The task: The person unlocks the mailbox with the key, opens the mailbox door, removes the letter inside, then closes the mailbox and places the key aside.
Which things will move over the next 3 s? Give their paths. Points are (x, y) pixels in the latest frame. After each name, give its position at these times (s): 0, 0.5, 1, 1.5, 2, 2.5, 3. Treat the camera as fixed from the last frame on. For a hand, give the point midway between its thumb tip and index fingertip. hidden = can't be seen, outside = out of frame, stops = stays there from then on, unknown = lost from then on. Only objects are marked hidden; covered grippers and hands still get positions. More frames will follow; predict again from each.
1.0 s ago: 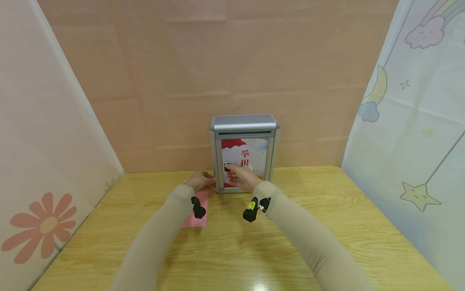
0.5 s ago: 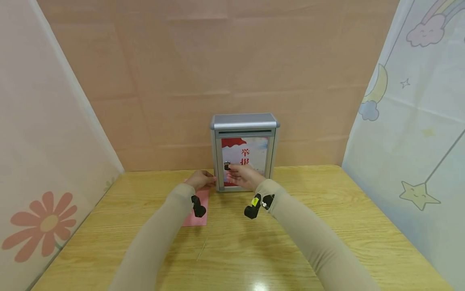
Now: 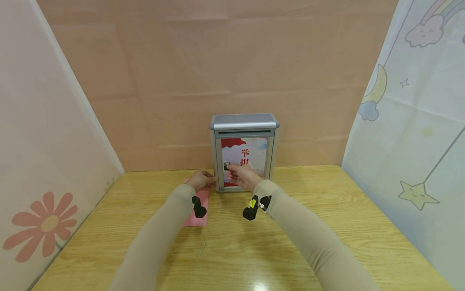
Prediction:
small key with black head: (226, 167) (226, 167) (226, 168) (226, 169) (241, 193) (267, 200) (270, 204)
right hand: (229, 168) (230, 168) (230, 168) (229, 170) (246, 195) (272, 203) (276, 208)

